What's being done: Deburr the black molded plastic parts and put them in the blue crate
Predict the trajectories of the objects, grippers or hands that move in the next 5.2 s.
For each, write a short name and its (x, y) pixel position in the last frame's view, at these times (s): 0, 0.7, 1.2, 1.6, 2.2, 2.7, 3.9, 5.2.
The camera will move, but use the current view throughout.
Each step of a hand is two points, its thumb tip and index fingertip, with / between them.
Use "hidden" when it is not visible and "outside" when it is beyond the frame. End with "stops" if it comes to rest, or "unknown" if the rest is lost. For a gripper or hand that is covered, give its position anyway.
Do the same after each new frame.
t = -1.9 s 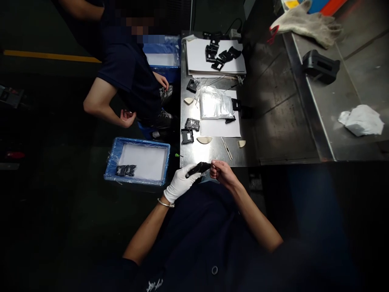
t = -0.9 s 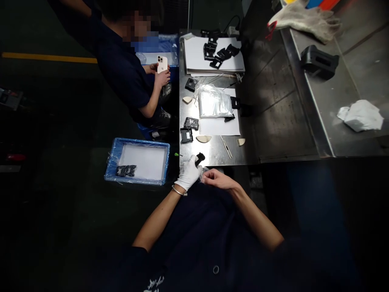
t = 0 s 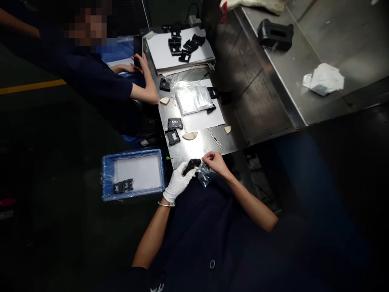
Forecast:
black molded plastic part: (191, 166) (195, 166) (195, 165) (196, 164) (189, 166) (189, 161) (189, 157) (187, 153)
small clear plastic bag: (205, 174) (199, 169) (200, 169) (197, 167) (191, 165) (190, 162) (189, 158) (186, 155)
left hand: (195, 169)/(194, 165) (195, 170)/(196, 162) (196, 168)/(196, 160) (194, 168)/(196, 162) (194, 172)/(190, 163) (192, 168)/(189, 154) (191, 163)/(190, 156) (185, 157)/(186, 156)
right hand: (202, 159)/(204, 160) (199, 161)/(201, 163) (200, 160)/(202, 164) (196, 165)/(197, 168) (195, 163)/(196, 167) (193, 171)/(193, 173) (193, 159)/(192, 154) (187, 169)/(186, 171)

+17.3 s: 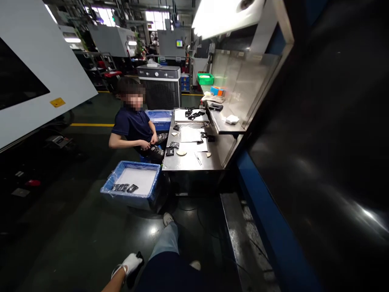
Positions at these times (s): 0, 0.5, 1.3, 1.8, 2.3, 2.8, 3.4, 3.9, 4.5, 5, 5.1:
black molded plastic part: (139, 257) (144, 197) (146, 173) (147, 159) (160, 133) (168, 132) (167, 134) (165, 136) (163, 132) stops
thin metal deburring knife: (199, 160) (199, 160) (200, 160) (202, 159) (193, 143) (176, 138) (184, 131) (178, 135) (171, 139) stops
left hand: (154, 249)/(145, 259) (148, 199)/(146, 203) (125, 211)/(130, 214) (150, 157)/(149, 161) (161, 134)/(161, 136) (168, 135)/(169, 135) (166, 137)/(166, 138) (165, 138)/(165, 141) (164, 135)/(164, 136) stops

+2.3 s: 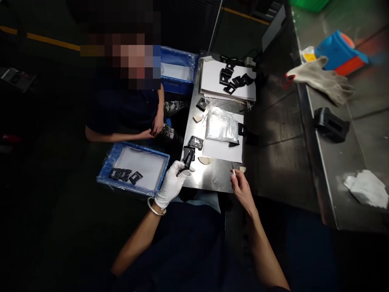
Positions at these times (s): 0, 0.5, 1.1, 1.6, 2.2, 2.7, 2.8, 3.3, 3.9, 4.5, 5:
black molded plastic part: (186, 162) (205, 174) (204, 182) (199, 183) (197, 177) (197, 178) (196, 178) (194, 185) (190, 177) (193, 182) (196, 182)
thin metal deburring knife: (235, 172) (219, 186) (240, 177) (226, 184) (210, 192) (209, 193) (208, 192) (218, 182) (207, 198) (209, 200) (215, 201)
left hand: (189, 169)/(188, 169) (206, 184)/(207, 183) (203, 193)/(202, 195) (201, 194)/(198, 195) (200, 190)/(198, 189) (200, 191)/(198, 192) (198, 191)/(196, 192) (194, 197)/(191, 200) (191, 189)/(189, 191) (196, 194)/(194, 196) (199, 194)/(196, 197)
right hand: (233, 178)/(232, 172) (216, 187)/(219, 192) (229, 177)/(230, 173) unknown

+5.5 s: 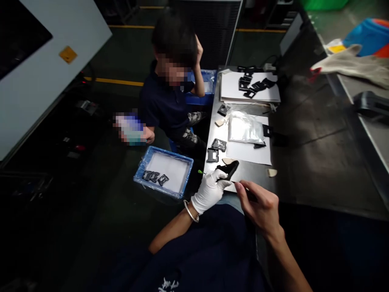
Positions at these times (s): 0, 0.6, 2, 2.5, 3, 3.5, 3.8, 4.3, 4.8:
black molded plastic part: (228, 170) (228, 171) (229, 177) (212, 175) (212, 175) (216, 179) (219, 182) (223, 184) (210, 176)
thin metal deburring knife: (245, 188) (246, 187) (253, 181) (233, 188) (233, 196) (235, 197) (238, 193) (244, 179) (245, 178)
left hand: (228, 179)/(226, 181) (231, 179)/(229, 181) (230, 192)/(226, 191) (222, 183)/(216, 165) (225, 187)/(212, 163) (229, 191)/(218, 165) (230, 190)/(222, 168) (232, 192)/(230, 171) (225, 184)/(217, 164)
right hand: (235, 187)/(236, 187) (238, 185)/(237, 186) (240, 175)/(236, 176) (228, 187)/(226, 183) (224, 194)/(222, 194) (225, 195)/(227, 198) (228, 188)/(229, 192) (237, 173)/(238, 178) (236, 174)/(232, 174)

